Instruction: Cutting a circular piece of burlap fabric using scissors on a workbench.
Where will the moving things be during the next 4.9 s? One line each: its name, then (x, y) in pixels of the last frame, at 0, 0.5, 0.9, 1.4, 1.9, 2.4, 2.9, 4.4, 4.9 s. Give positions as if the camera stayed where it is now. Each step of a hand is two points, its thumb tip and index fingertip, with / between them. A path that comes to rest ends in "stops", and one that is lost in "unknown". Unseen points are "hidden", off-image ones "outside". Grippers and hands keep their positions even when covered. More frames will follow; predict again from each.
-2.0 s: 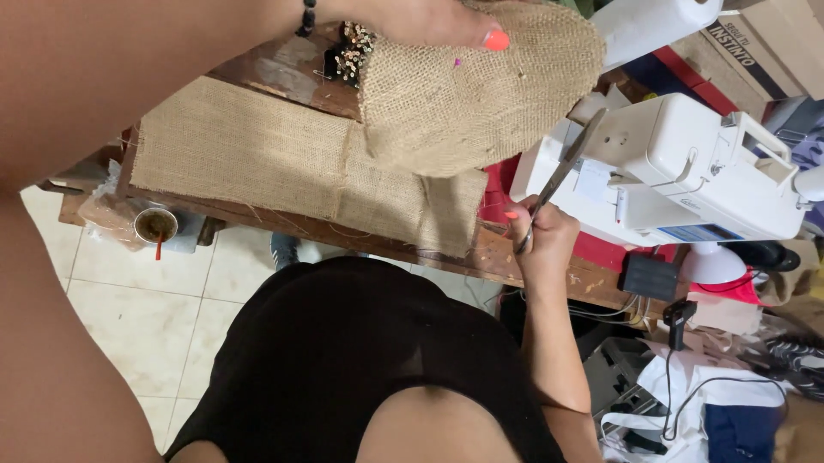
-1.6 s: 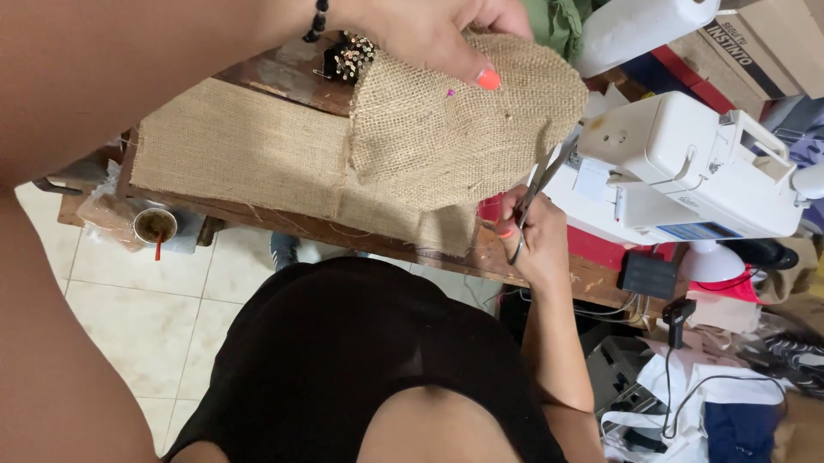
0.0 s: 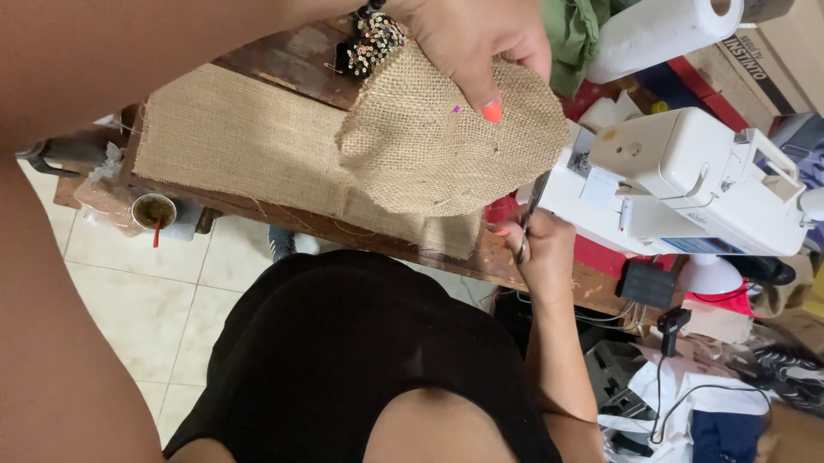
round burlap piece: hidden hidden hidden (459, 136) (442, 131) (436, 100) (426, 114) (442, 93) (446, 90)
metal scissors: (533, 199) (533, 195) (570, 181) (608, 167) (578, 195) (486, 199) (492, 193) (504, 186) (506, 188)
right hand: (490, 229)/(503, 234) (491, 233)/(507, 228) (537, 227)/(511, 226) (515, 157)/(534, 185) (500, 168)/(512, 169) (479, 238)/(441, 217) (464, 224)/(451, 217) (460, 215)/(460, 228) (488, 231)/(473, 237)

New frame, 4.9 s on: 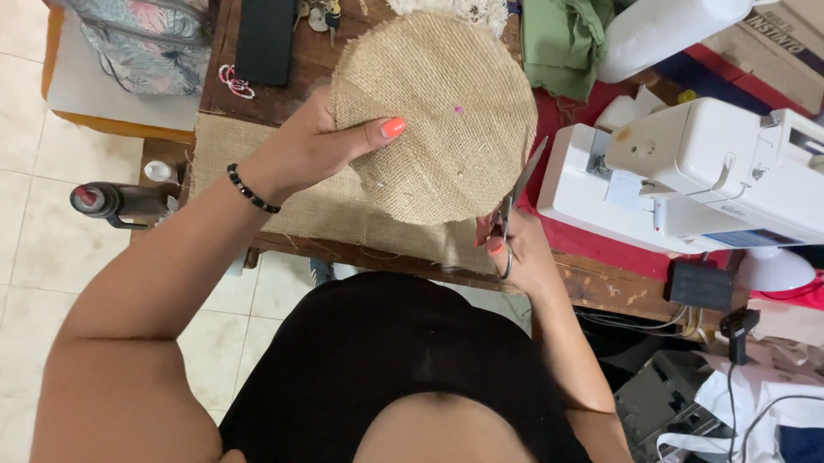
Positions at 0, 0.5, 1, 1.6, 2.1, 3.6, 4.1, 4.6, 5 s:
round burlap piece: (434, 117) (441, 106) (443, 115) (445, 119) (448, 135) (440, 170) (440, 147) (439, 146) (450, 144)
metal scissors: (514, 199) (524, 190) (525, 194) (530, 194) (524, 207) (596, 157) (575, 184) (505, 202) (510, 206)
left hand: (400, 127)/(343, 150) (405, 117)/(348, 137) (406, 125)/(360, 149) (412, 124)/(373, 137) (421, 135)/(350, 134) (431, 168)/(439, 79) (404, 162)/(416, 132) (400, 149)/(409, 151) (410, 161)/(428, 119)
right hand: (496, 244)/(489, 250) (492, 232)/(490, 236) (506, 243)/(492, 241) (493, 236)/(495, 246) (504, 249)/(497, 246) (500, 176)/(532, 199) (482, 188)/(500, 186) (487, 238)/(475, 243) (490, 243)/(475, 247)

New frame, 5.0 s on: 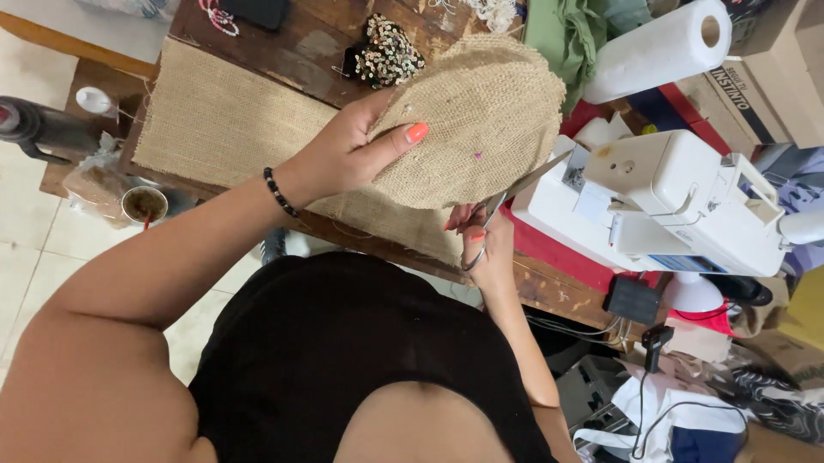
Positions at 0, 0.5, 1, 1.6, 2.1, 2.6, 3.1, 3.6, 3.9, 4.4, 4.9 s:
round burlap piece: (466, 122) (459, 109) (449, 122) (438, 94) (432, 120) (415, 94) (398, 154) (369, 179) (350, 173) (354, 182) (354, 186)
metal scissors: (505, 198) (509, 193) (516, 188) (505, 185) (500, 191) (508, 180) (512, 176) (462, 202) (444, 202) (431, 216) (417, 213)
left hand: (423, 132)/(446, 92) (410, 119)/(433, 82) (410, 124)/(436, 108) (396, 97)/(422, 68) (397, 113)/(426, 79) (389, 89)/(413, 62) (383, 147)/(383, 148) (356, 166)/(328, 156) (385, 166)/(378, 134) (396, 181)/(400, 170) (399, 177)/(405, 169)
right hand: (484, 231)/(459, 235) (475, 215)/(467, 233) (492, 222)/(475, 236) (470, 219)/(473, 240) (479, 224)/(466, 240) (471, 217)/(472, 232) (440, 186)/(475, 218) (446, 218)/(438, 244) (423, 225)/(430, 230) (421, 245)/(428, 243) (406, 242)/(421, 246)

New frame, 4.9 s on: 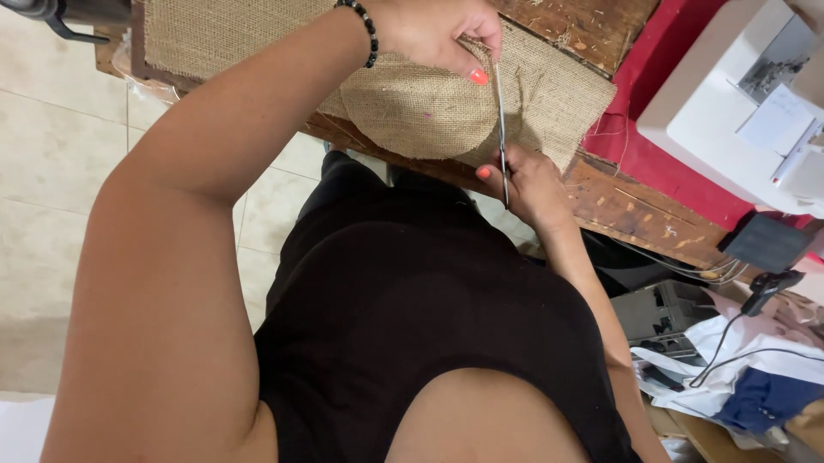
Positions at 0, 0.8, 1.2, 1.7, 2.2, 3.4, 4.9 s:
metal scissors: (501, 129) (515, 127) (514, 112) (515, 111) (516, 107) (517, 100) (506, 120)
left hand: (483, 78)/(492, 63) (490, 73)/(498, 52) (491, 82)/(487, 43) (492, 79)/(485, 33) (483, 75)/outside (481, 82)/outside (487, 75)/(490, 61)
right hand: (481, 170)/(499, 169) (492, 173)/(496, 181) (492, 161)/(533, 160) (497, 159)/(532, 158) (495, 156)/(540, 142) (502, 147)/(548, 141) (482, 163)/(508, 146)

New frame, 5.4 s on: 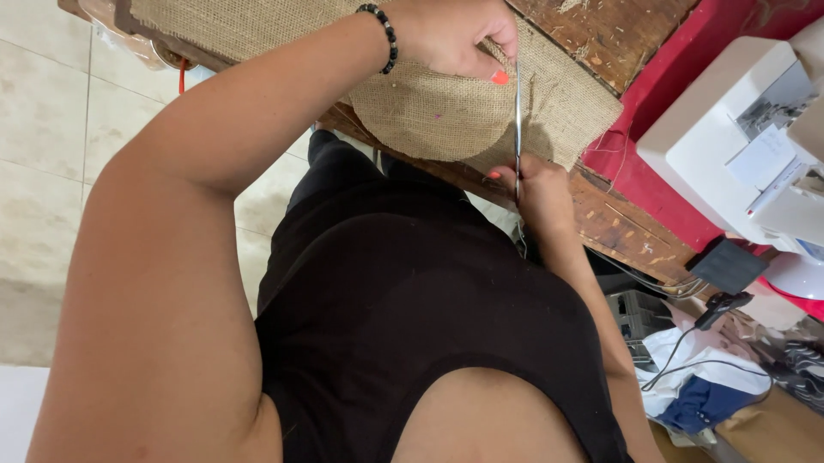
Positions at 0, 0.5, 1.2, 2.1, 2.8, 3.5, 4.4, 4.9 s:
round burlap piece: (431, 91) (429, 95) (429, 91) (426, 84) (543, 129) (534, 130) (534, 127) (525, 124)
metal scissors: (518, 129) (517, 121) (584, 109) (508, 80) (604, 154) (622, 129) hidden hidden
left hand: (506, 79)/(509, 63) (494, 80)/(500, 46) (501, 72)/(532, 34) (395, 72)/(380, 22) (544, 93)/(549, 66) (519, 97)/(515, 79) (517, 92)/(521, 75) (500, 134)/(509, 136)
right hand: (491, 172)/(512, 177) (488, 167)/(528, 159) (542, 151)/(541, 166) (472, 100)/(492, 98) (567, 166)/(577, 179) (596, 143)/(614, 157) (567, 153)/(582, 156) (551, 152)/(577, 153)

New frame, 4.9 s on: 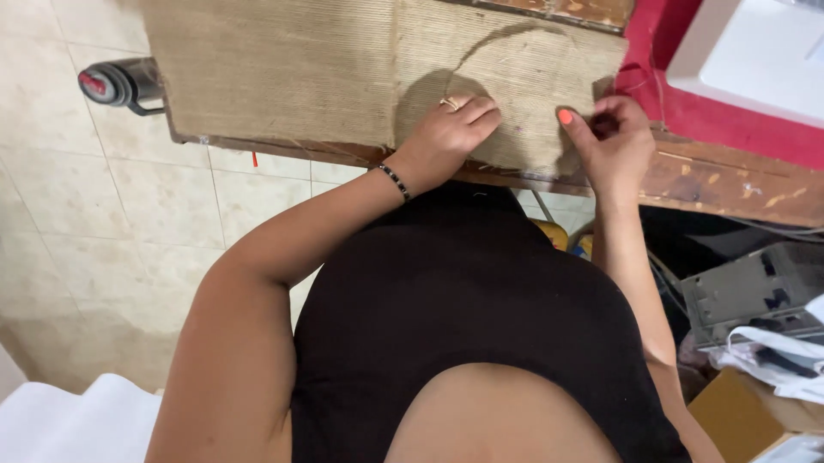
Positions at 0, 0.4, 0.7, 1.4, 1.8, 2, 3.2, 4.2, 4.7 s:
round burlap piece: (520, 98) (500, 108) (396, 87) (387, 77) (215, 86) (215, 83) (398, 68) (455, 98) (504, 24)
metal scissors: hidden hidden hidden outside outside outside outside (693, 10) (751, 104)
left hand: (488, 119)/(500, 117) (458, 112)/(472, 88) (374, 86)/(376, 48) (343, 101)/(347, 72) (154, 75)/(228, 77) (134, 61)/(182, 47) (371, 76)/(375, 63) (405, 94)/(420, 89) (422, 109)/(468, 45)
right hand: (565, 114)/(597, 106) (515, 121)/(554, 88) (442, 123)/(440, 70) (412, 98)/(449, 55) (296, 129)/(275, 93) (306, 147)/(274, 106) outside (670, 93)/(593, 58) (603, 64)/(642, 38)

